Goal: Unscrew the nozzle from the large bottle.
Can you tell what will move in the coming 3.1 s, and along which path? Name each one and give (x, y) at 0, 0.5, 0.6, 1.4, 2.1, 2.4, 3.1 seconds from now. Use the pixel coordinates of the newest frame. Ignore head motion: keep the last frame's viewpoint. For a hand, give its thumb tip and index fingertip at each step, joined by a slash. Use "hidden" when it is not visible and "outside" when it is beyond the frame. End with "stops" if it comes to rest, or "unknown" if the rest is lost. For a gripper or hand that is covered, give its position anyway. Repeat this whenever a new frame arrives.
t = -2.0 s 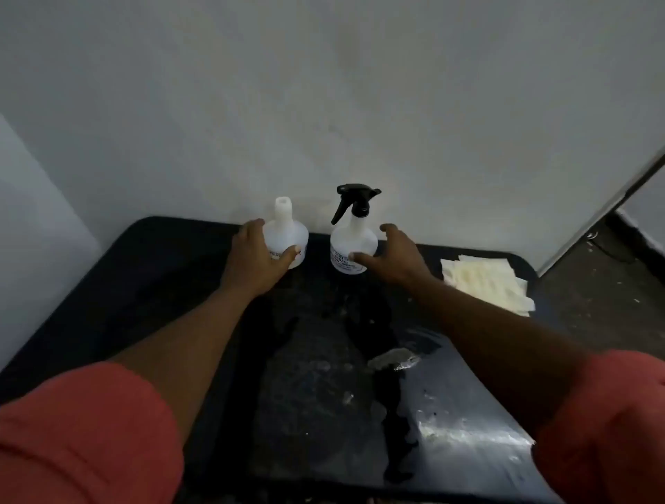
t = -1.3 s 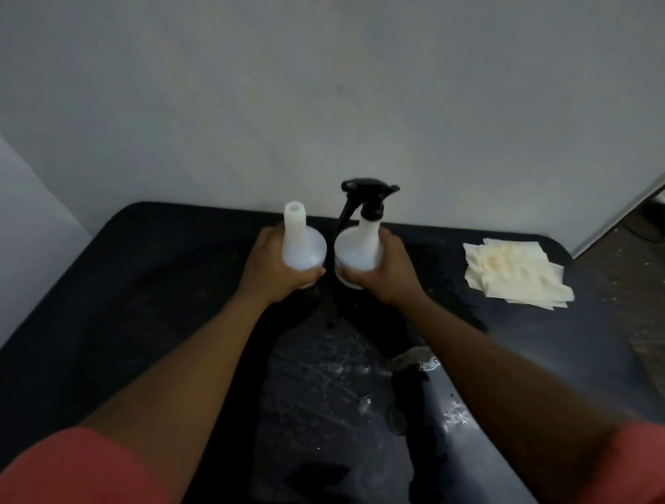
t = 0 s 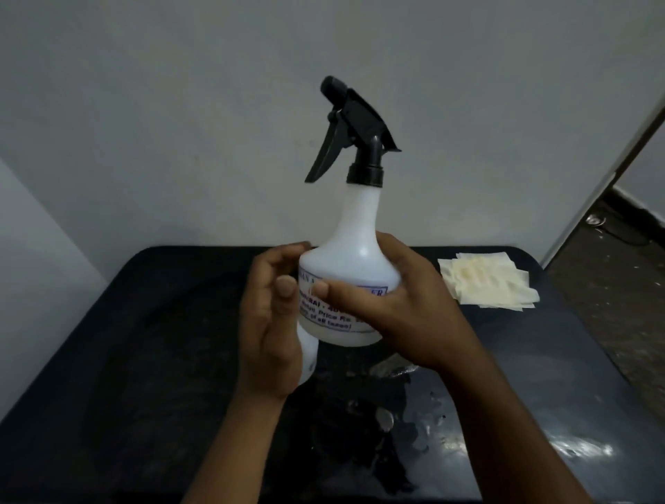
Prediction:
white plastic bottle with blue print: (348, 281) (357, 334) (354, 321) (371, 292) (353, 289) (350, 293) (351, 300)
black trigger spray nozzle with tube: (356, 125) (392, 182) (401, 177) (440, 169) (438, 166) (430, 171) (434, 179)
left hand: (295, 275)/(305, 244) (347, 352)/(344, 302) (341, 340)/(336, 288) (370, 306)/(345, 278) (326, 296)/(341, 261) (326, 305)/(337, 265) (331, 308)/(337, 272)
right hand: (321, 291)/(337, 244) (393, 215)/(373, 224) (401, 210)/(383, 217) (430, 209)/(414, 206) (412, 199)/(399, 199) (409, 216)/(396, 194) (420, 209)/(394, 203)

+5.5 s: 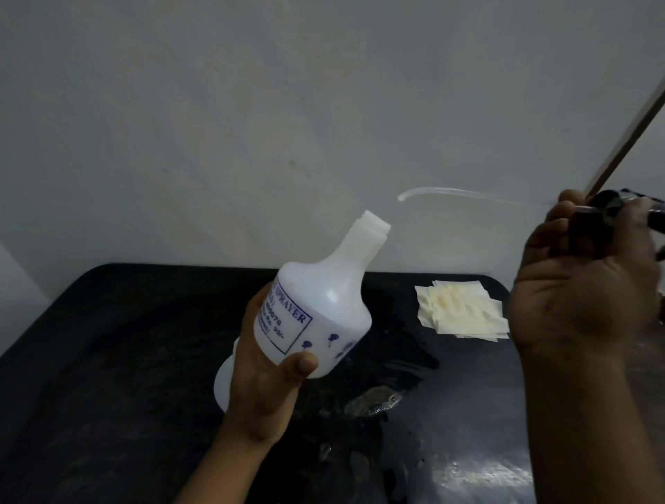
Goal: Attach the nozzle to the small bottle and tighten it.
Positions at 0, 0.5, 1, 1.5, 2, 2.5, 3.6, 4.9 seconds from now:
white plastic bottle with blue print: (224, 382) (224, 382) (224, 382) (224, 382) (224, 382) hidden (283, 355) (302, 370)
black trigger spray nozzle with tube: hidden hidden hidden hidden hidden hidden (504, 220) (346, 291)

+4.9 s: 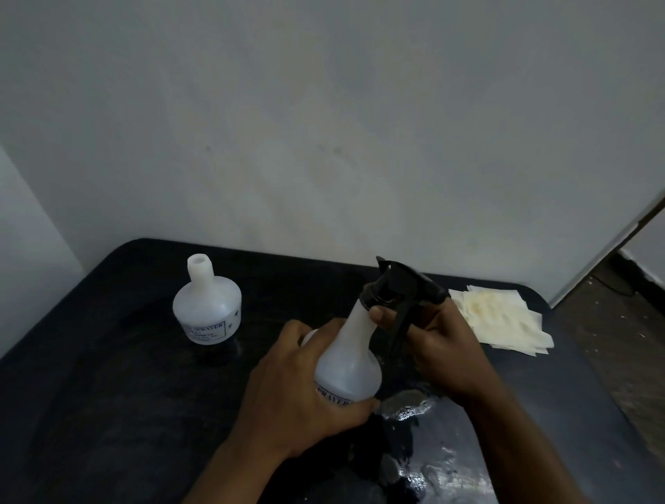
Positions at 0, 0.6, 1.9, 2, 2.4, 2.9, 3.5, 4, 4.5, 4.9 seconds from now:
white plastic bottle with blue print: (346, 367) (336, 365) (355, 366) (356, 368) (360, 366) (359, 366) (358, 365) (360, 362) (362, 374) (358, 371)
black trigger spray nozzle with tube: (403, 290) (404, 299) (378, 275) (382, 273) (376, 261) (382, 265) (379, 264) (367, 263) (381, 270) (372, 283)
left hand: (382, 416)/(355, 320) (364, 404)/(339, 320) (392, 411)/(358, 331) (394, 415)/(361, 331) (397, 412)/(369, 325) (397, 413)/(365, 324) (396, 409)/(362, 326) (394, 407)/(363, 328) (397, 418)/(364, 340) (390, 410)/(363, 340)
right hand: (373, 308)/(366, 295) (371, 313)/(367, 306) (380, 308)/(363, 293) (380, 307)/(368, 297) (376, 303)/(366, 284) (375, 308)/(380, 305) (365, 304)/(360, 287) (387, 290)/(361, 294) (393, 307)/(371, 301) (364, 329)/(363, 310)

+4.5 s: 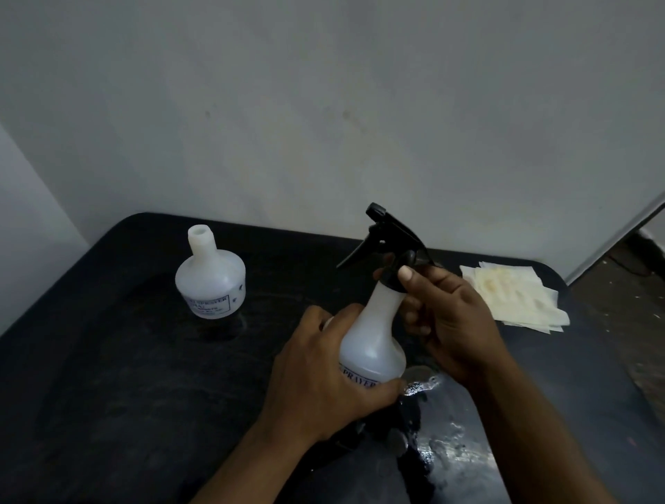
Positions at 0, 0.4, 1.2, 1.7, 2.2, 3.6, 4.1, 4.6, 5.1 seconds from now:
white plastic bottle with blue print: (371, 348) (366, 345) (346, 376) (339, 364) stops
black trigger spray nozzle with tube: (393, 239) (382, 254) (339, 286) (344, 301) stops
left hand: (408, 393)/(373, 314) (399, 385)/(372, 314) (359, 294)/(357, 263) (359, 309)/(366, 273) stops
right hand: (405, 278)/(381, 273) (374, 302)/(372, 283) (342, 328)/(334, 300) (335, 338)/(331, 316) (343, 329)/(345, 313) (339, 328)/(338, 304) (330, 322)/(346, 307) (334, 327)/(337, 299) (340, 324)/(339, 306)

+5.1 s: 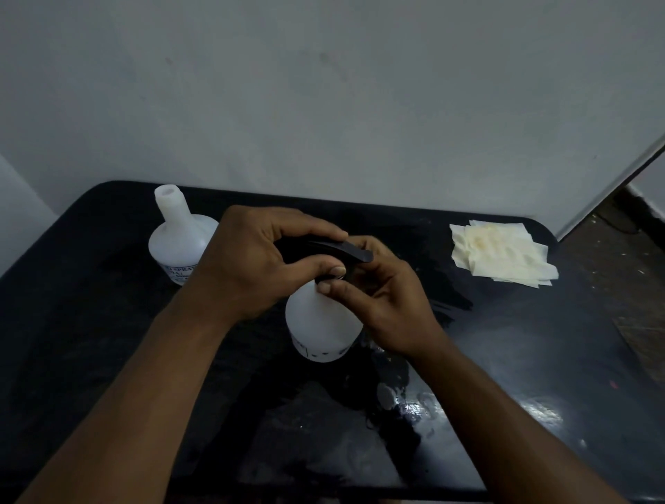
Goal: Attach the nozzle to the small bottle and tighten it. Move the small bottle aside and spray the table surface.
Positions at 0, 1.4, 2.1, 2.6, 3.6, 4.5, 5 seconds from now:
white plastic bottle with blue print: (181, 243) (181, 243) (181, 243) (181, 243) (212, 183) stops
white plastic bottle with blue print: (323, 323) (323, 323) (344, 350) (352, 332) (363, 325) (356, 336) (430, 383)
black trigger spray nozzle with tube: (322, 251) (329, 223) (320, 208) (378, 175) (375, 202) (390, 220) (352, 283)
left hand: (343, 262)/(348, 225) (341, 243)/(322, 190) (353, 252)/(337, 219) (306, 212)/(281, 198) (225, 190)/(193, 164) (387, 383)/(338, 306) (64, 219)/(133, 213)
right hand: (322, 281)/(321, 263) (317, 280)/(312, 267) (329, 281)/(349, 261) (356, 244)/(349, 220) (374, 243)/(368, 242) (361, 230)/(348, 226) (342, 288)/(343, 300)

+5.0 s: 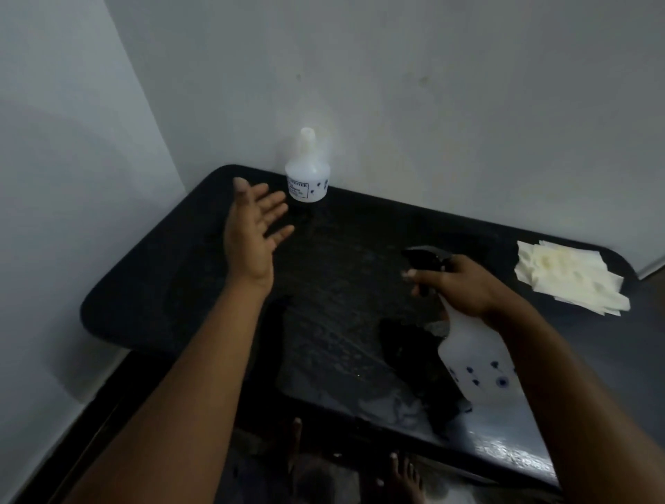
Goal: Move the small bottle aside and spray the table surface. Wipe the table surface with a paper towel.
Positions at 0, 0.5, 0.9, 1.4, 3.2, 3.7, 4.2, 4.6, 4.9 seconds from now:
white plastic bottle with blue print: (478, 355) (458, 364) (409, 319) (405, 312) (381, 188) (392, 189) stops
black trigger spray nozzle with tube: (427, 260) (393, 274) (333, 243) (295, 265) (391, 133) (402, 134) stops
left hand: (237, 183)/(268, 187) (145, 159)/(185, 146) (80, 142)/(126, 125) (15, 146)/(71, 124) unknown
right hand: (410, 271)/(410, 282) (379, 282)/(382, 294) (334, 255)/(343, 265) (305, 286)/(317, 289) (416, 128)/(422, 117) (533, 238)/(559, 253) (555, 268)/(558, 280) (556, 250)/(561, 253) (543, 250)/(535, 242)

